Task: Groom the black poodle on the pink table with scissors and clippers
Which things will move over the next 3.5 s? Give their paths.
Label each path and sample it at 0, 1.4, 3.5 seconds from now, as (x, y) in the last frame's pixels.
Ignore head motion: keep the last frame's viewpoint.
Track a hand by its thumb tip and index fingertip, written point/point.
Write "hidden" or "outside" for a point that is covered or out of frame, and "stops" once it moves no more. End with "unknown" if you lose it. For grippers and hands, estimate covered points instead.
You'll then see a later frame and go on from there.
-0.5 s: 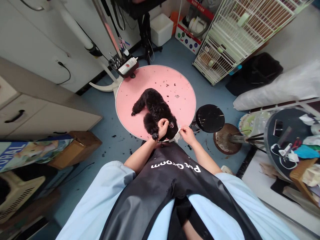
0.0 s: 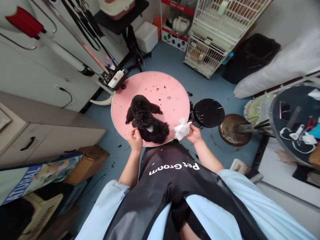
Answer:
black poodle: (146, 121) (141, 115) (159, 112)
white wipe: (182, 129) (158, 136) (195, 118)
left hand: (138, 130)/(139, 128) (136, 134)/(135, 140) (187, 124)/(185, 125)
right hand: (189, 125)/(187, 123) (159, 132)/(159, 133) (202, 117)/(204, 120)

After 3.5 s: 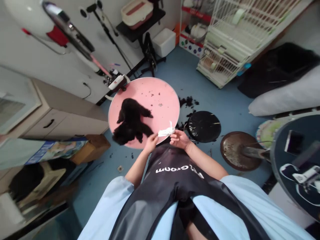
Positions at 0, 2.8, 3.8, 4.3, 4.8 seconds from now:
black poodle: (131, 120) (126, 124) hidden hidden hidden
pink and blue nail clippers: hidden hidden hidden (159, 84) (176, 89)
left hand: (157, 136)/(159, 136) (124, 135)/(128, 135) unknown
right hand: (172, 132)/(172, 136) (165, 122)/(166, 123) unknown

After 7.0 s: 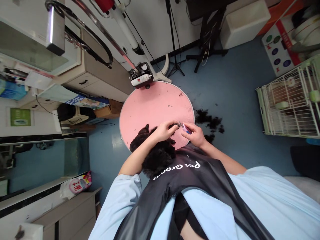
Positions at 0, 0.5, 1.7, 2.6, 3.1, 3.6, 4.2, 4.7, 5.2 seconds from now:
pink and blue nail clippers: (186, 128) (187, 129) (186, 130) (185, 132) (185, 132) (184, 130) (186, 129) (178, 119) (172, 121)
left hand: (178, 127)/(181, 127) (178, 127)/(182, 128) (179, 130)/(180, 129) (180, 129)/(180, 128) (179, 129)/(179, 127) (174, 125)/(177, 119) (174, 124)/(177, 119) (171, 128)/(170, 128) (164, 118)/(166, 120)
right hand: (181, 133)/(181, 124) (183, 135)/(183, 124) (183, 134)/(182, 125) (181, 136)/(180, 126) (181, 136)/(181, 126) (179, 135)/(179, 126) (181, 134)/(181, 124) (172, 123)/(174, 116) (164, 124)/(169, 119)

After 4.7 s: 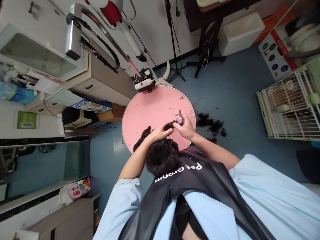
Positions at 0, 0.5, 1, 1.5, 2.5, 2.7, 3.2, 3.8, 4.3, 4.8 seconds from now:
black poodle: (159, 152) (159, 148) (160, 148) (160, 149) (161, 150) (158, 146) (148, 133) (144, 135) (137, 137) (137, 137)
pink and blue nail clippers: (180, 119) (174, 121) (171, 123) (172, 120) (169, 127) (182, 124) (191, 134) (186, 140) (171, 140) (173, 141)
left hand: (173, 128)/(172, 129) (166, 119)/(168, 121) (163, 124)/(162, 126) (165, 125)/(165, 124) (164, 121)/(163, 121) (146, 120)/(146, 118) (169, 144)/(170, 142) (173, 143)/(171, 139) (165, 144)/(164, 140) (167, 144)/(167, 141)
right hand: (174, 123)/(175, 116) (166, 124)/(171, 119) (165, 128)/(167, 118) (166, 121)/(168, 115) (168, 129)/(167, 122) (179, 127)/(180, 120) (188, 138)/(188, 132) (182, 142)/(180, 134) (169, 141)/(165, 135) (170, 141)/(165, 135)

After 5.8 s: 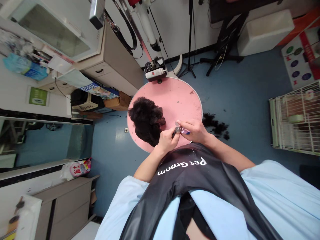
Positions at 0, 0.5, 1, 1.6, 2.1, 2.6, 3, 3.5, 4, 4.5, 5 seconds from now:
pink and blue nail clippers: (182, 131) (183, 131) (182, 133) (183, 132) (185, 130) (187, 135) (181, 126) (181, 128) (181, 134) (182, 129) (191, 148)
left hand: (178, 132)/(179, 133) (179, 132)/(179, 133) (177, 131)/(179, 125) (179, 131)/(180, 125) (176, 129)/(178, 127) (178, 131)/(177, 135) (175, 132)/(177, 134) (174, 131)/(175, 134) (174, 131)/(176, 133) (173, 129)/(174, 126) (164, 151)/(166, 148)
right hand: (181, 129)/(176, 121) (182, 130)/(175, 122) (183, 132)/(176, 124) (183, 131)/(178, 124) (180, 134)/(180, 129) (182, 137)/(182, 133) (176, 131)/(178, 126) (180, 131)/(175, 125) (180, 135)/(174, 131) (181, 132)/(179, 125) (186, 145)/(188, 141)

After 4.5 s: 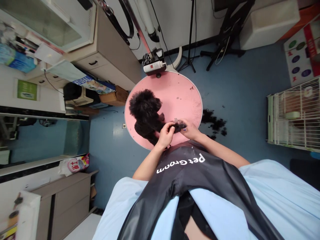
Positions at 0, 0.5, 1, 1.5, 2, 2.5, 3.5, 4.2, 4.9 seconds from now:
black poodle: (147, 117) (149, 118) (148, 121) (148, 124) (143, 128) (144, 128) (143, 129) (143, 127) (142, 125)
pink and blue nail clippers: (182, 126) (191, 145) (186, 160) (171, 157) (162, 160) (164, 157) (165, 155) (163, 153) (163, 152)
left hand: (173, 127)/(174, 124) (163, 148)/(165, 145) unknown
right hand: (181, 130)/(178, 122) (186, 142)/(187, 138) (181, 158)/(183, 153) (169, 159)/(167, 152) (161, 159)/(159, 152) (165, 156)/(161, 149) (162, 155)/(160, 147) (159, 153)/(158, 145) (159, 150)/(158, 142)

